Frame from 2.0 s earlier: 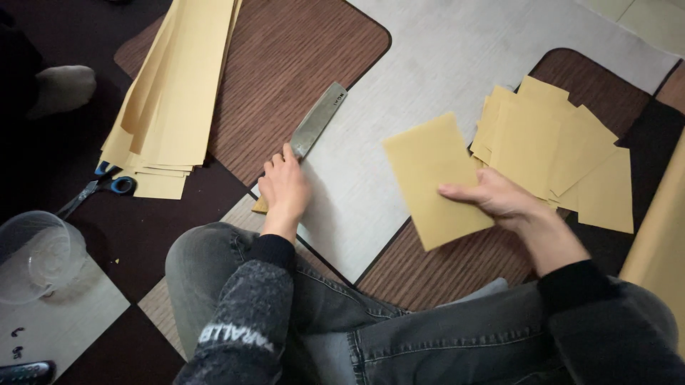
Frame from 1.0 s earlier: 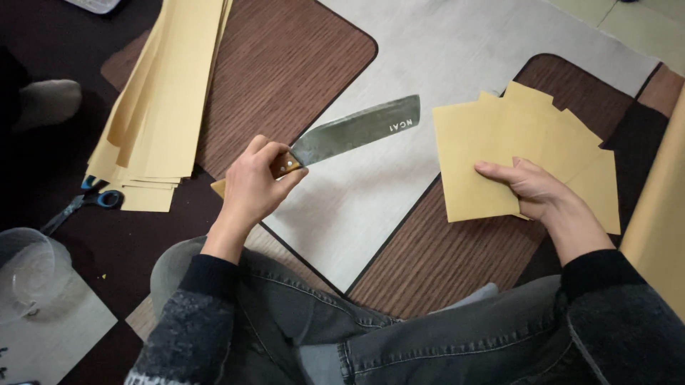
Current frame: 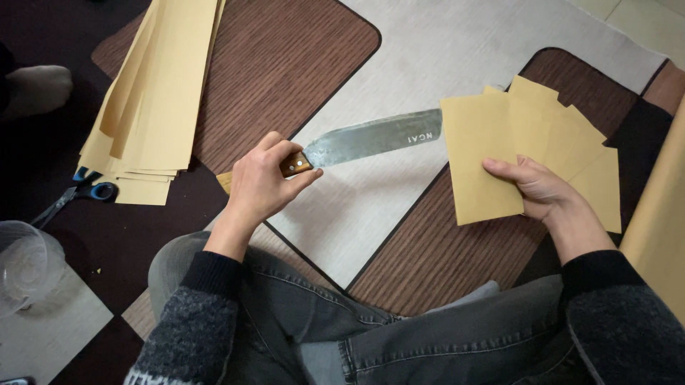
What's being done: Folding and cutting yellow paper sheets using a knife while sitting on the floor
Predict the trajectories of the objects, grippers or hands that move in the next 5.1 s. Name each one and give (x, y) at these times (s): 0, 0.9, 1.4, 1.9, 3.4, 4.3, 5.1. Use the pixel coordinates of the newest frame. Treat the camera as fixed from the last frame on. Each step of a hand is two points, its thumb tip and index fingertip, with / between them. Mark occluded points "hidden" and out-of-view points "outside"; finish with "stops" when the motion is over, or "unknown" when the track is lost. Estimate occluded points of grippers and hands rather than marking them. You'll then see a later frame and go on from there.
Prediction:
knife with wooden handle: (332, 150) (330, 148) (329, 147) (335, 149) (355, 161) (344, 158) (352, 159)
folded yellow paper sheet: (483, 158) (481, 158) (481, 158) (475, 160) (450, 178) (451, 178) (446, 182)
left hand: (319, 171)/(297, 153) (319, 169)/(297, 153) (318, 168)/(296, 151) (321, 170)/(302, 154) (335, 185)/(325, 164) (329, 182)/(316, 160) (335, 183)/(324, 162)
right hand: (493, 167)/(481, 166) (491, 167)/(480, 167) (490, 167)/(481, 167) (484, 168)/(475, 171) (454, 187)/(458, 189) (457, 190)/(459, 188) (450, 193)/(453, 190)

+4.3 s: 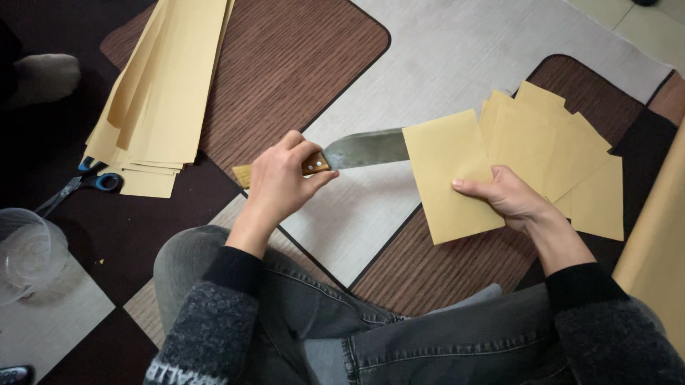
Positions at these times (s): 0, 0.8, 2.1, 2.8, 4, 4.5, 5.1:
knife with wooden handle: (348, 153) (356, 155) (375, 168) (359, 158) (377, 170) (366, 162) (316, 126)
folded yellow paper sheet: (453, 176) (448, 180) (434, 192) (446, 187) (432, 206) (433, 205) (438, 190)
left hand: (331, 178)/(318, 155) (338, 179)/(326, 157) (355, 189)/(346, 169) (343, 181)/(330, 159) (358, 192)/(349, 171) (347, 184)/(337, 162) (312, 156)/(293, 140)
right hand: (459, 189)/(461, 187) (452, 192)/(455, 189) (438, 201)/(442, 198) (452, 198)/(456, 197) (437, 216)/(445, 215) (440, 214)/(448, 213) (440, 200)/(449, 202)

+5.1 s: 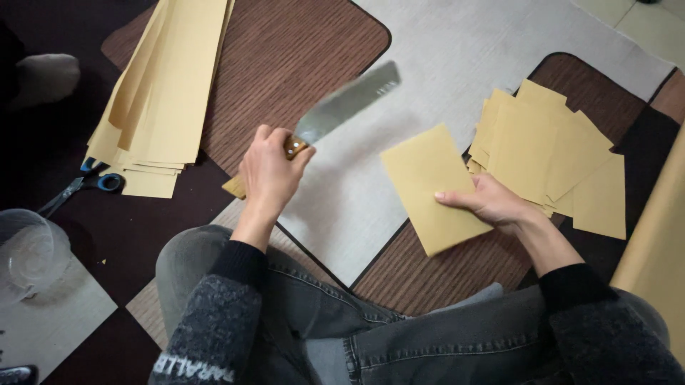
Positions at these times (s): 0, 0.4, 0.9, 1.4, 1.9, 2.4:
knife with wooden handle: (315, 126) (292, 142) stops
folded yellow paper sheet: (437, 189) (438, 177) (433, 174) (411, 175) (406, 156) (539, 129)
left hand: (310, 156)/(291, 141) (289, 169)/(270, 137) (342, 172)/(330, 146) (389, 191)/(380, 200) (381, 180)/(375, 181) (377, 184)/(375, 180)
right hand: (439, 199)/(447, 201) (442, 185)/(446, 188) (438, 178)/(435, 185) (424, 192)/(421, 200) (429, 191)/(427, 186) (542, 153)/(557, 159)

